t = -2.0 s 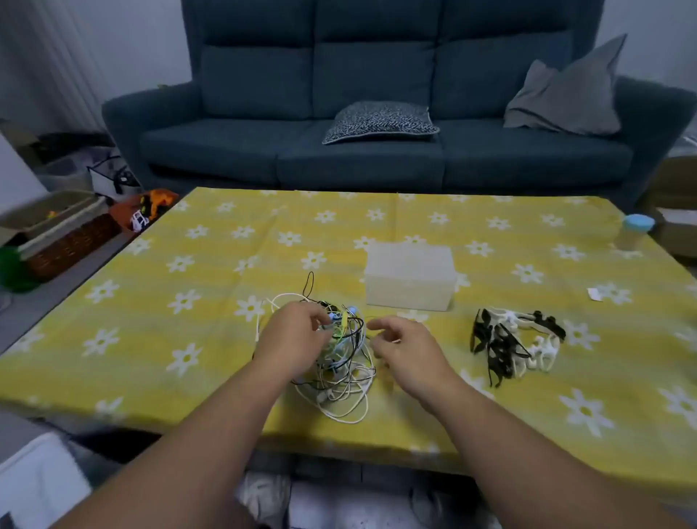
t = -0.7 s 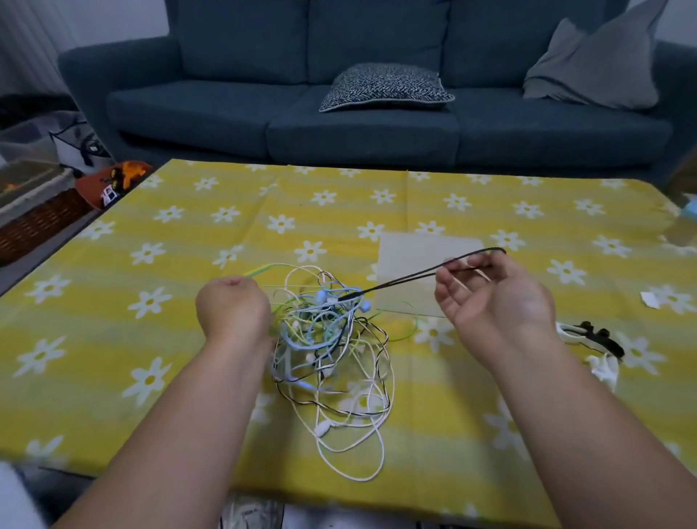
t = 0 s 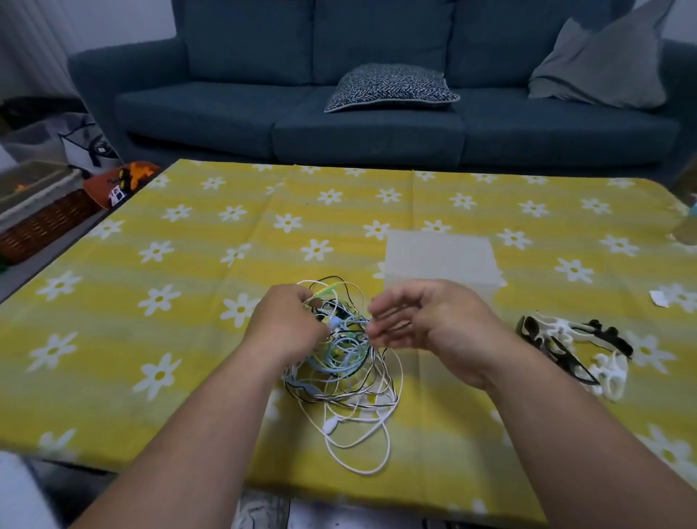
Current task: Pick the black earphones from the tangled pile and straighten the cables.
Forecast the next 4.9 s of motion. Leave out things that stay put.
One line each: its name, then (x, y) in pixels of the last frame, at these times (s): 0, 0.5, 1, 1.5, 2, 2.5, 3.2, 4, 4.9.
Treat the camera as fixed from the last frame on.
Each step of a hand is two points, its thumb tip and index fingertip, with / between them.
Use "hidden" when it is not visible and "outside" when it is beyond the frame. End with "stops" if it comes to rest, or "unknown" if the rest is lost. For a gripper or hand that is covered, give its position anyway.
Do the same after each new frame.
black earphones: (346, 322) (377, 316) (414, 306) (390, 306) (326, 265) (350, 250) (404, 265) (424, 282) (398, 271)
tangled pile of colored earphones: (341, 358) (342, 350) (324, 333) (352, 366) (336, 348) (348, 365) (355, 378) (340, 353) (346, 349)
left hand: (326, 326)/(323, 311) (318, 278)/(309, 278) (373, 364)/(400, 374) (365, 324)/(359, 332) (274, 257)/(285, 271) (353, 249)/(370, 242) (362, 258)/(383, 238) (315, 296)/(313, 299) (301, 305)/(292, 265)
right hand: (412, 336)/(371, 321) (443, 329)/(401, 322) (400, 320)/(383, 312) (383, 319)/(366, 307) (410, 300)/(400, 299) (383, 306)/(366, 270) (359, 305)/(351, 317) (492, 235)/(467, 237) (413, 246)/(410, 259)

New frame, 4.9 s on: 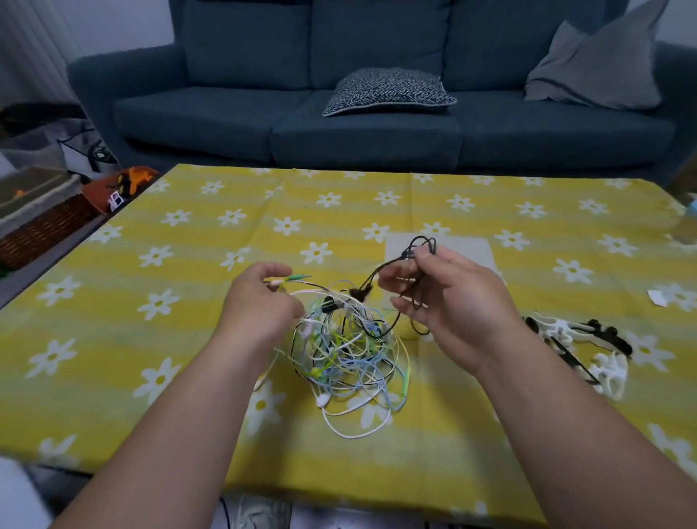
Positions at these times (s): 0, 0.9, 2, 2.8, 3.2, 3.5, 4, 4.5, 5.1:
black earphones: (397, 273) (422, 278) (408, 279) (428, 283) (474, 290) (491, 308) (471, 359) (450, 360) (467, 350)
tangled pile of colored earphones: (346, 351) (354, 354) (357, 359) (368, 381) (368, 381) (368, 381) (368, 381) (368, 381) (344, 367)
left hand: (302, 308)/(292, 268) (318, 308)/(314, 303) (344, 321)/(355, 321) (406, 306)/(410, 312) (382, 272)/(383, 312) (310, 237)/(331, 255) (381, 248)/(399, 256) (375, 327)/(383, 326) (314, 303)/(325, 271)
right hand: (412, 248)/(410, 262) (469, 249)/(467, 263) (451, 246)/(448, 265) (435, 257)/(423, 277) (514, 236)/(482, 254) (526, 264)/(505, 293) (510, 332)/(488, 265) (459, 251)/(453, 284) (494, 226)/(472, 248)

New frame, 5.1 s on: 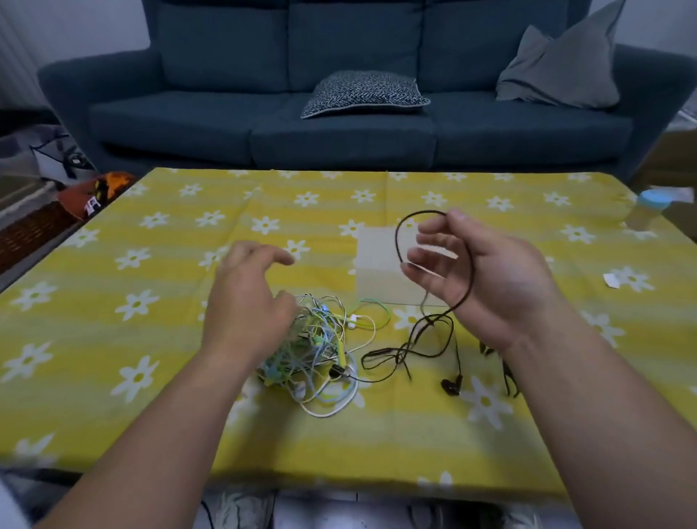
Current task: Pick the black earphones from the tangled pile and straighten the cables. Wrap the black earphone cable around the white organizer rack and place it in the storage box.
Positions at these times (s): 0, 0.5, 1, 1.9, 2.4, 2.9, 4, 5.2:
black earphones: (423, 327) (440, 301) (405, 326) (458, 275) (410, 326) (443, 285) (473, 281) (488, 317)
tangled pile of colored earphones: (310, 349) (272, 339) stops
left hand: (285, 293)/(295, 262) (413, 327)/(407, 340) (404, 282)/(411, 289) (417, 333)/(423, 352) (420, 258)/(451, 274) (423, 268)/(451, 303) (417, 292)/(418, 325) (473, 358)/(471, 373)
right hand: (444, 213)/(423, 233) (526, 202)/(504, 196) (399, 346)/(394, 319) (580, 205)/(544, 206) (430, 323)/(421, 313) (443, 250)/(431, 253) (554, 236)/(540, 238) (538, 364)/(566, 377)

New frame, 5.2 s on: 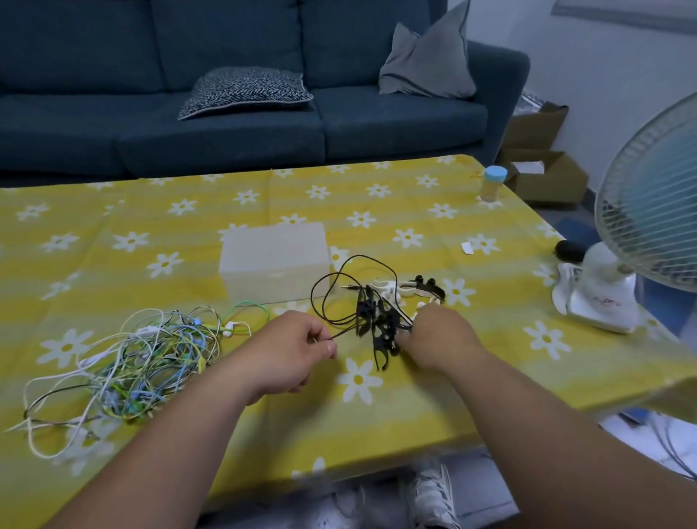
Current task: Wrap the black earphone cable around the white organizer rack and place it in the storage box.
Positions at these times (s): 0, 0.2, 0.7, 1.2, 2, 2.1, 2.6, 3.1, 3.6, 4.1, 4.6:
black earphones: (348, 300) (347, 299) (337, 297) (319, 306) (291, 323) (288, 317) (292, 315) (298, 302) (320, 295) (326, 296) (314, 294)
white organizer rack: hidden hidden (382, 329) (279, 275) (258, 278) (261, 280) (279, 285) (294, 302) (300, 344) (301, 332) (286, 289)
left hand: (333, 343)/(332, 357) (334, 345)/(331, 360) (310, 308)/(314, 335) (284, 277)/(298, 289) (282, 287)/(269, 269) (284, 287)/(273, 272) (286, 287)/(290, 266) (298, 308)/(302, 281) (305, 343)/(322, 321) (293, 333)/(316, 316) (277, 300)/(279, 275)
right hand: (402, 334)/(422, 341) (416, 331)/(417, 333) (409, 294)/(418, 315) (314, 273)/(308, 285) (289, 288)/(287, 295) (294, 280)/(290, 286) (303, 274)/(298, 281) (311, 250)/(306, 259) (365, 208)/(356, 213) (388, 220)/(379, 229) (360, 260)/(358, 272)

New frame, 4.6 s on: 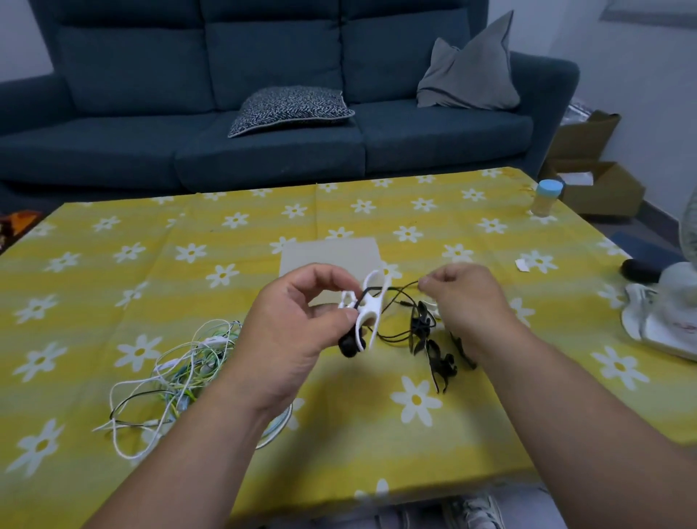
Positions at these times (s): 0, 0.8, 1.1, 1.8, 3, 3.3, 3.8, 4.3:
black earphones: (381, 311) (331, 318) (337, 320) (381, 329) (373, 322) (339, 297) (351, 313) (374, 325)
white organizer rack: (367, 308) (320, 279) (328, 279) (382, 324) (373, 314) (329, 276) (345, 303) (370, 317)
left hand: (351, 316)/(356, 293) (314, 285)/(309, 264) (325, 293)/(320, 266) (377, 343)/(380, 311) (369, 338)/(369, 307) (332, 290)/(319, 266) (338, 317)/(342, 296) (360, 335)/(368, 307)
right hand: (421, 277)/(420, 289) (337, 366)/(342, 386) (347, 353)/(350, 381) (404, 266)/(400, 282) (386, 273)/(394, 303) (354, 307)/(349, 340) (365, 293)/(358, 311) (390, 274)/(392, 284)

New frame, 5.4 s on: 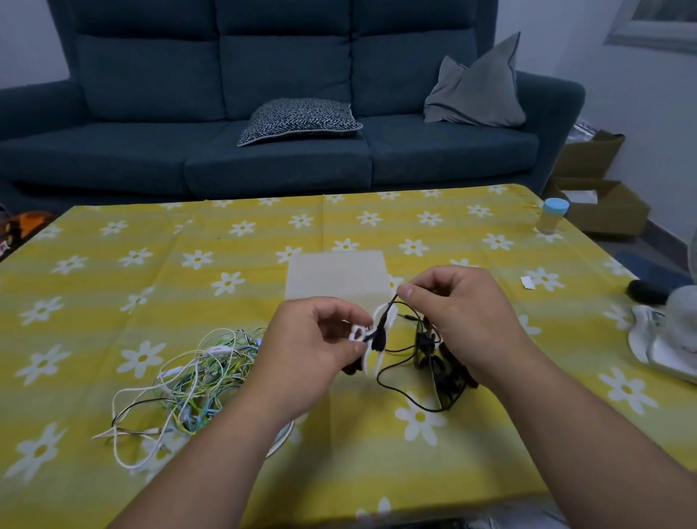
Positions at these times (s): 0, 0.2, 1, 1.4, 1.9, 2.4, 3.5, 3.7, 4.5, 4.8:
black earphones: (380, 340) (381, 335) (331, 297) (343, 301) (355, 311) (340, 300) (392, 330) (383, 326) (384, 325) (396, 334)
white organizer rack: (372, 333) (380, 328) (331, 298) (341, 303) (350, 311) (339, 301) (386, 331) (379, 327) (385, 324) (395, 330)
left hand: (359, 346)/(372, 325) (367, 340)/(376, 317) (322, 300)/(322, 280) (334, 304)/(332, 284) (345, 313)/(349, 290) (330, 300)/(333, 279) (388, 337)/(393, 312) (375, 333)/(384, 302) (379, 337)/(378, 305) (389, 349)/(382, 324)
right hand: (399, 285)/(405, 303) (404, 283)/(403, 306) (368, 338)/(364, 361) (346, 352)/(347, 380) (352, 347)/(359, 377) (358, 374)/(365, 403) (410, 280)/(412, 309) (414, 273)/(416, 295) (393, 288)/(393, 317) (395, 289)/(390, 316)

